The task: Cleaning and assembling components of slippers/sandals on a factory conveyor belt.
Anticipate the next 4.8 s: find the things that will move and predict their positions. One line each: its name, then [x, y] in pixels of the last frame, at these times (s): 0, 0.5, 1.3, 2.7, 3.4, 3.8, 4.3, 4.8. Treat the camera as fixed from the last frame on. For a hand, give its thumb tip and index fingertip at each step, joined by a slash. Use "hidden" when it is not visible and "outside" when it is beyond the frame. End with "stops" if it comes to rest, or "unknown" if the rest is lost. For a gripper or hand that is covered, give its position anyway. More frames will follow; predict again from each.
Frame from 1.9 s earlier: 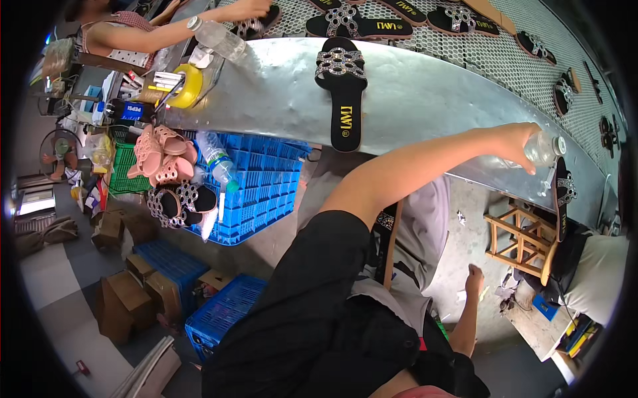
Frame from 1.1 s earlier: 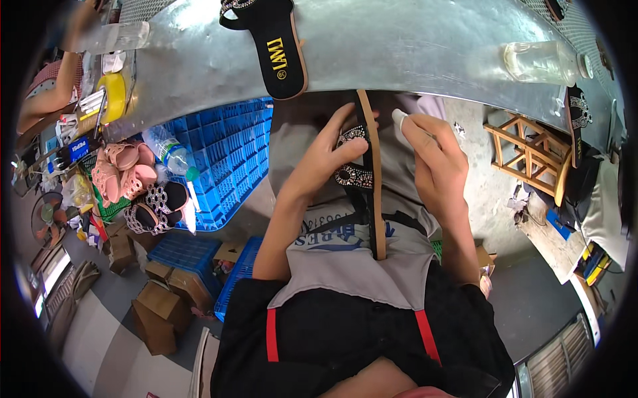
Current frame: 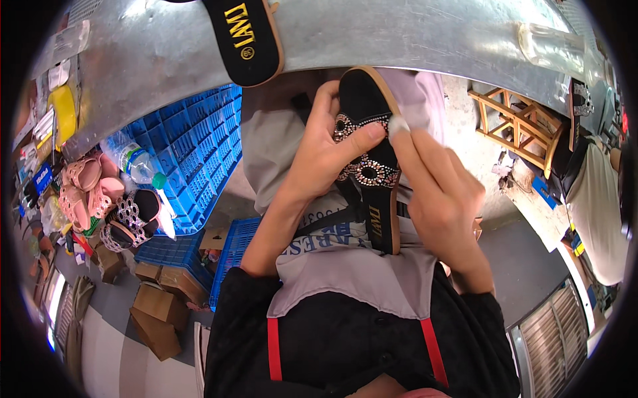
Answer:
black rhinestone sandal: [239, 25] [239, 25] [239, 25] [239, 25] [224, 47] [349, 171] [362, 171] [360, 181]
small white wiping cloth: [398, 125] [393, 114] [402, 136] hidden [424, 122] [425, 147] [397, 141] [400, 172]
right hand: [410, 170]/[399, 130] [405, 174]/[396, 126] [417, 193]/[404, 147] [453, 169]/[453, 154] [429, 137]/[425, 118] [429, 165]/[427, 143] [416, 172]/[402, 146] [412, 211]/[402, 182]

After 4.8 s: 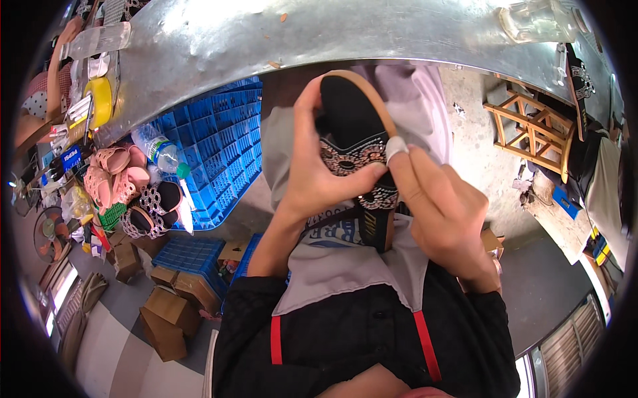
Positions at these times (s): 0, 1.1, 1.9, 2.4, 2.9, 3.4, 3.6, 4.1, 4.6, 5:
black rhinestone sandal: [361, 162] [303, 18] outside outside outside outside outside outside stops
small white wiping cloth: [395, 148] [477, 104] [407, 3] outside outside outside outside [400, 49] [393, 129] [393, 95]
left hand: [378, 167]/[320, 75] [219, 8]/[198, 12] [352, 14]/outside [356, 14]/outside [360, 15]/outside [362, 8]/outside [362, 5]/outside outside [383, 133]/[394, 99] [377, 95]/[377, 81]
right hand: [412, 191]/[394, 153] [478, 131]/[478, 101] [421, 47]/[413, 4] [429, 42]/outside [436, 44]/outside [435, 40]/outside [433, 28]/outside [446, 98]/[425, 53] [392, 143]/[377, 111] [398, 107]/[389, 88]

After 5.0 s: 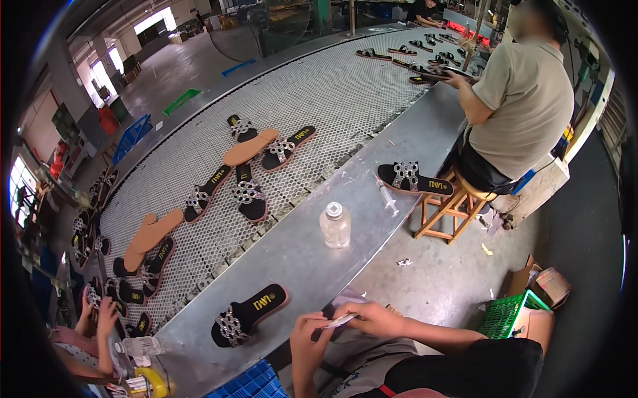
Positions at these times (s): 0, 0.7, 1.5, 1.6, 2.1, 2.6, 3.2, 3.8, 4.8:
clear plastic bottle with white cap: [336, 226] [336, 226] [336, 226] [336, 226] [336, 226] [400, 221] [420, 264] [406, 185] [364, 209]
black rhinestone sandal: [250, 314] [250, 314] [250, 314] [250, 314] [250, 314] [250, 314] [250, 314] [250, 314] [270, 299]
small white wiping cloth: [340, 321] [335, 335] [374, 315] [379, 308] [377, 176] [414, 202] [441, 262] [468, 249] [314, 257]
left hand: [332, 328]/[327, 322] [320, 325]/[318, 323] [353, 293]/[350, 289] [349, 286]/[349, 282] [360, 216]/[321, 191] [409, 236]/[390, 218] [430, 272]/[407, 263] [426, 209]/[398, 174] [254, 291]/[245, 285]
right hand: [348, 323]/[336, 320] [336, 325]/[333, 330] [369, 298]/[362, 299] [382, 285]/[375, 289] [381, 192]/[378, 180] [415, 212]/[406, 201] [437, 253]/[430, 250] [472, 231]/[468, 230] [326, 262]/[308, 265]

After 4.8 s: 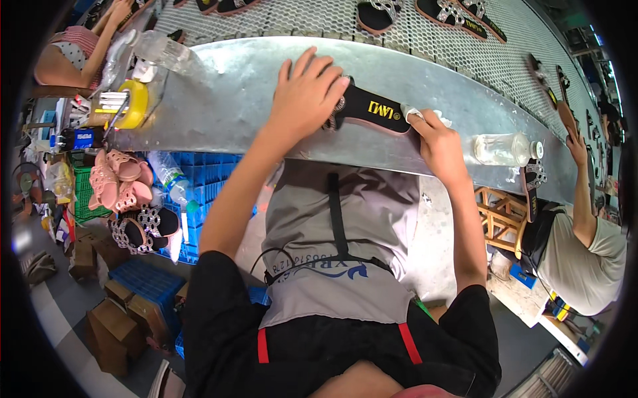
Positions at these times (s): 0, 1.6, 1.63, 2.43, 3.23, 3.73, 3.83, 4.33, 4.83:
small white wiping cloth: [424, 117] [412, 178] [414, 182] [389, 179] [395, 162] [388, 156] [394, 161] [389, 156] [396, 167]
right hand: [424, 133]/[411, 116] [413, 200]/[396, 185] [415, 201]/[399, 186] [391, 198]/[373, 186] [397, 186]/[383, 172] [391, 184]/[382, 171] [392, 184]/[384, 171] [391, 181]/[380, 168] [394, 187]/[389, 177]

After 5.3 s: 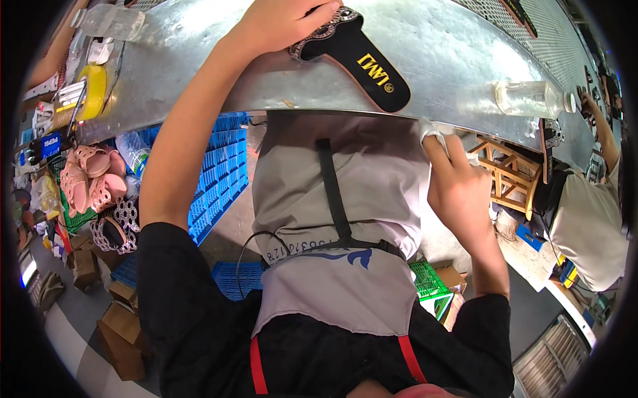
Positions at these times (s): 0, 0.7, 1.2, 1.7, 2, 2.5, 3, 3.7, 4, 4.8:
black rhinestone sandal: [351, 50] [351, 36] [357, 43] [358, 43] [358, 47] [363, 45] [352, 40] stops
small white wiping cloth: [434, 132] [370, 116] [400, 106] [405, 109] [396, 107] [392, 99] [369, 200] [387, 171] [479, 135] [473, 163]
left hand: [331, 10]/[330, 10] outside [360, 30]/[376, 6] [357, 32]/[378, 10] [349, 33]/[372, 12] [358, 22]/[375, 7] [385, 107]/[398, 102] [399, 176]/[384, 162] [459, 168]/[448, 149] [434, 197]/[447, 180]
right hand: [442, 167]/[426, 139] [387, 143]/[361, 124] [405, 129]/[389, 119] [411, 134]/[388, 121] [412, 135]/[388, 122] [411, 130]/[386, 116] [376, 203]/[370, 189] [396, 194]/[394, 136] [456, 155]/[461, 92] [504, 164]/[499, 159]

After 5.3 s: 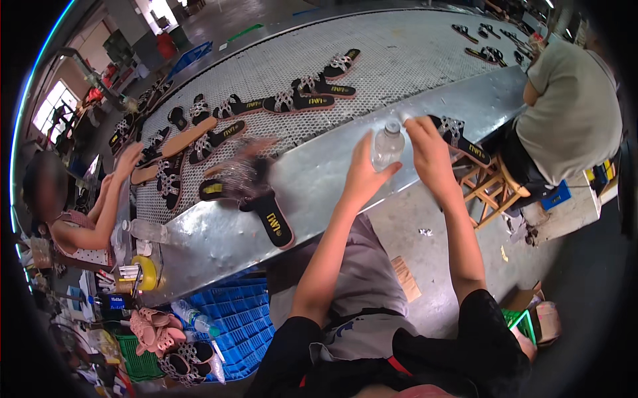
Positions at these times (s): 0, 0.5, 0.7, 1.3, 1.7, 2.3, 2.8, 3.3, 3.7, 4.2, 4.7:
clear plastic bottle with white cap: [388, 146] [426, 199] [421, 232] [423, 237] [457, 201] [396, 125] [388, 138] stops
small white wiping cloth: [421, 200] [451, 180] [446, 215] [447, 223] [471, 241] [459, 250] [450, 252] [445, 249] [418, 244] [395, 246] [393, 225]
pair of black rhinestone sandals: [239, 174] [239, 174] [239, 174] [239, 174] [239, 174] [239, 174] [278, 168] [250, 146] [202, 247] [194, 258] [194, 258]
clear plastic bottle with white cap: [148, 231] [148, 231] [148, 231] [148, 231] [148, 231] [148, 231] [148, 231] [148, 231] [148, 231] [142, 232] [107, 289]
left hand: [395, 162]/[368, 130] [430, 221]/[421, 195] [429, 242]/[417, 231] [432, 246]/[417, 234] [451, 227]/[451, 195] [410, 147]/[387, 118] [277, 170]/[271, 145] [241, 134]/[236, 106] [192, 234]/[185, 222] [152, 220]/[126, 229] [107, 279]/[101, 282]
right hand: [414, 137]/[407, 122] [450, 191]/[445, 179] [445, 221]/[441, 213] [446, 228]/[443, 222] [472, 239]/[468, 237] [459, 241]/[456, 239] [450, 240]/[448, 237] [444, 235]/[444, 232] [419, 241]/[413, 236] [395, 245]/[388, 238] [392, 219]/[384, 212]

